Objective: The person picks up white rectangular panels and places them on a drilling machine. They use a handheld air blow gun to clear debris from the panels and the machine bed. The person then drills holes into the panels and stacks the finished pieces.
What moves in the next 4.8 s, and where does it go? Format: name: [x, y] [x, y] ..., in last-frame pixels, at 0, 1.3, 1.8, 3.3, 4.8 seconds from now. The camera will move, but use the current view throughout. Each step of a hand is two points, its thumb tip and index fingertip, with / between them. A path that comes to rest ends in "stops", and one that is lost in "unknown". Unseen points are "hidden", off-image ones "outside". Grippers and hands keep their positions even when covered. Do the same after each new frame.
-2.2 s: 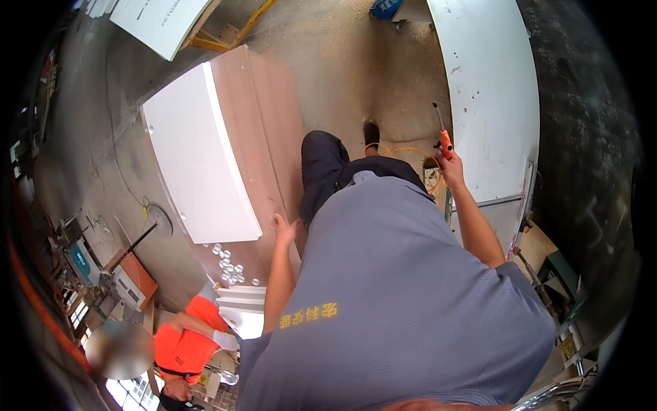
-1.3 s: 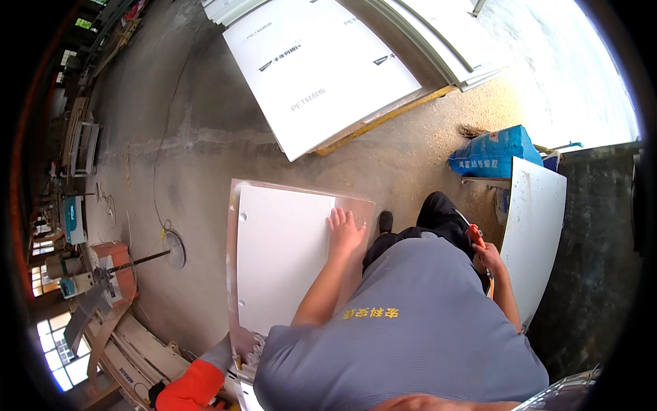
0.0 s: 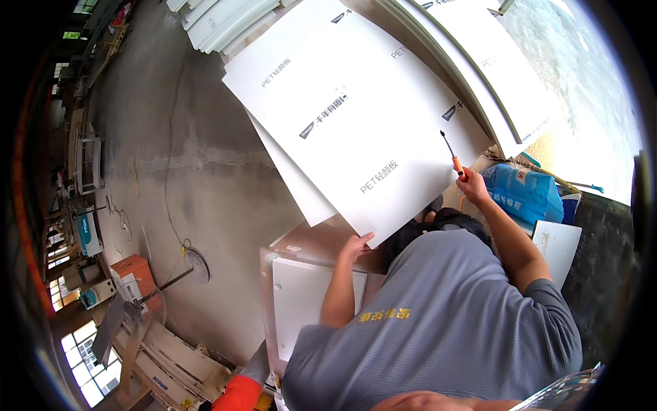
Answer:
orange air blow gun: [458, 166] [520, 219] [611, 211] outside [405, 398]
larger white rectangular panel: [349, 113] [518, 192] [531, 138] [497, 368] outside
left hand: [370, 230]/[372, 233] [541, 246]/[516, 193] [529, 183]/[513, 149] [546, 216]/[537, 204] outside
right hand: [458, 181]/[460, 178] [501, 238]/[513, 219] [574, 220]/[578, 215] outside [409, 403]/[412, 393]

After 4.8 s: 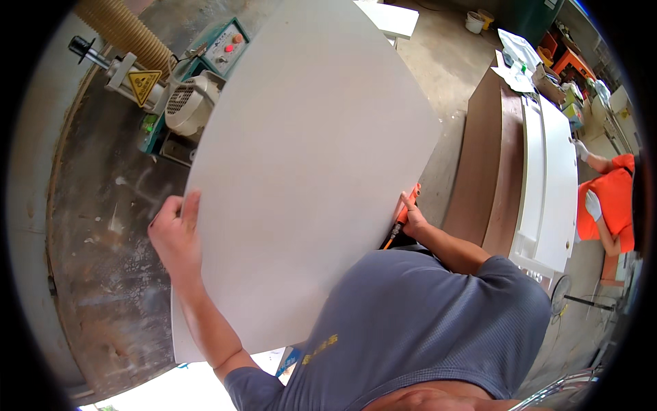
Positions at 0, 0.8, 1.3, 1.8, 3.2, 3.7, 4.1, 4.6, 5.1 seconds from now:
orange air blow gun: [409, 203] [447, 145] [450, 139] [438, 118] [426, 99] [406, 83] [356, 124] [359, 116] [359, 117]
larger white rectangular panel: [303, 175] [365, 133] [362, 161] [356, 142] [337, 135] [341, 133] stops
left hand: [198, 189]/[187, 210] [309, 103]/[301, 112] [330, 173]/[312, 183] [356, 253]/[368, 265] [348, 231]/[358, 239] [349, 232]/[360, 239] [357, 236]/[365, 239] [386, 259]/[395, 247] [390, 269]/[397, 256]
right hand: [403, 194]/[394, 198] [435, 135]/[436, 146] [438, 135]/[437, 144] [427, 111]/[426, 117] [417, 101]/[420, 106] [402, 93]/[400, 93] [360, 128]/[363, 132] [363, 121]/[369, 126] [362, 123]/[369, 127]

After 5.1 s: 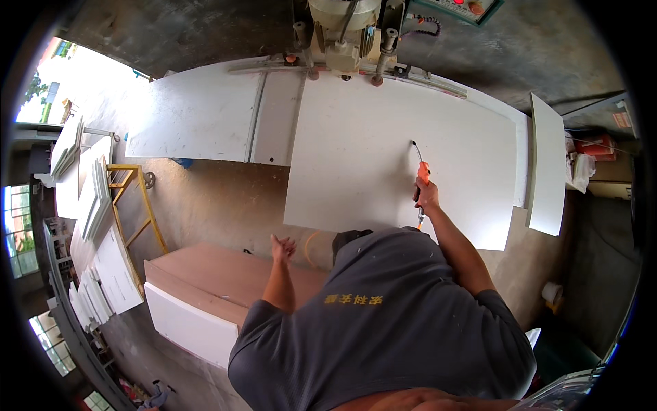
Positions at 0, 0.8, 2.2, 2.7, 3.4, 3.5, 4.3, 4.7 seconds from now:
orange air blow gun: [423, 173] [331, 142] [477, 229] [394, 202] [359, 180] [359, 181] [366, 179] [384, 165]
larger white rectangular panel: [400, 156] [397, 161] [372, 180] [295, 153] [269, 137] [269, 137] [266, 145] [266, 143]
left hand: [273, 234]/[290, 237] [316, 221]/[329, 213] [256, 236]/[262, 230] [242, 214]/[251, 212] [227, 203]/[235, 198] [227, 204]/[235, 199] [235, 201]/[244, 195] [246, 201]/[251, 198]
right hand: [417, 178]/[415, 186] [339, 154]/[344, 149] [470, 234]/[467, 237] [388, 212]/[391, 210] [353, 193]/[359, 192] [353, 193]/[360, 190] [361, 192]/[370, 190] [376, 172]/[383, 173]

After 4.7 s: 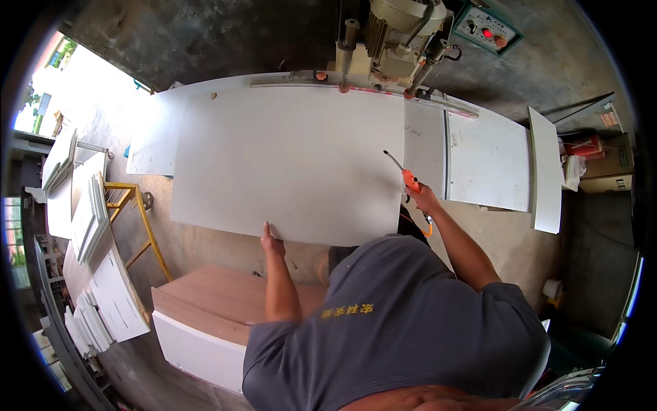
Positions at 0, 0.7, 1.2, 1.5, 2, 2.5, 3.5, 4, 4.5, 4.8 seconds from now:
orange air blow gun: [411, 181] [426, 164] [429, 171] [425, 225] [455, 216] [412, 126] [243, 104] [390, 185] [439, 183] [406, 172]
larger white rectangular panel: [289, 162] [287, 160] [288, 159] [290, 160] [289, 158] [295, 156] [272, 166] [288, 166] [265, 176] [222, 187]
left hand: [265, 224]/[269, 221] [263, 226]/[271, 217] [261, 226]/[269, 216] [261, 229]/[269, 219] [276, 229]/[284, 226] [285, 228]/[298, 228] [231, 227]/[241, 222] [225, 227]/[235, 220] [216, 226]/[225, 224] [194, 229]/[196, 227]
right hand: [405, 188]/[409, 189] [422, 172]/[424, 178] [425, 181]/[428, 187] [431, 225]/[437, 230] [455, 216]/[453, 222] [403, 133]/[406, 139] [239, 111]/[246, 115] [391, 178]/[392, 188] [439, 180]/[434, 171] [402, 164]/[394, 156]

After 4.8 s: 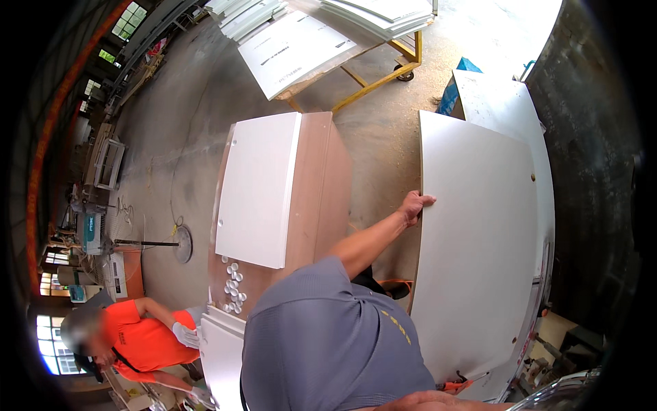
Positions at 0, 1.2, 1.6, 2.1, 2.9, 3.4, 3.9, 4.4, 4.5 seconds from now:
orange air blow gun: [456, 386] [343, 43] [292, 72] [290, 93] [296, 84] [353, 47] [368, 46] stops
larger white rectangular panel: [477, 236] [287, 151] [285, 172] [283, 183] [275, 181] [276, 169] stops
shorter white rectangular panel: [291, 51] [291, 51] [291, 51] [291, 51] [291, 51] [291, 51] [304, 53] [300, 46] [296, 43]
left hand: [438, 198]/[438, 197] [306, 220]/[300, 217] [330, 236]/[326, 238] [321, 256]/[323, 254] [316, 250]/[325, 264] [282, 91]/[269, 91] [285, 94]/[280, 108] [275, 75]/[274, 83] [272, 62]/[273, 69]
right hand: [464, 386]/[469, 376] [338, 40]/[346, 46] [288, 71]/[297, 73] [285, 94]/[294, 96] [291, 85]/[298, 88] [353, 49]/[357, 51] [369, 50]/[367, 48] [370, 52]/[368, 46] [372, 51]/[373, 50]

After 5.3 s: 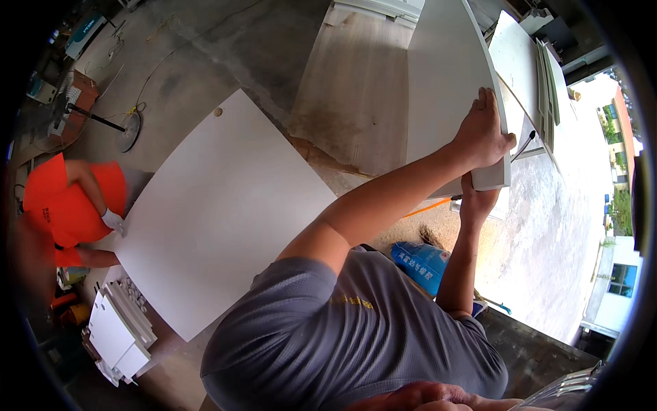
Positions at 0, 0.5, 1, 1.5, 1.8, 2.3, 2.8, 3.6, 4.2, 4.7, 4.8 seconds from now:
orange air blow gun: [518, 152] [538, 246] outside outside outside outside [203, 376] [192, 371] [193, 375] [187, 385] [188, 387]
shorter white rectangular panel: [452, 92] [473, 164] [427, 309] [350, 382] outside outside outside outside [252, 395] [248, 406] [248, 409]
left hand: [504, 133]/[484, 93] [399, 214]/[388, 216] [390, 219]/[399, 231] [394, 295]/[405, 289] [389, 379]/[411, 372] outside outside outside outside [273, 379]/[265, 367] [272, 385]/[265, 373]
right hand: [465, 173]/[484, 162] [485, 263]/[493, 256] outside outside outside outside [203, 386]/[212, 379] [197, 382]/[199, 372] [198, 384]/[199, 376] [193, 391]/[193, 386] [195, 394]/[194, 389]

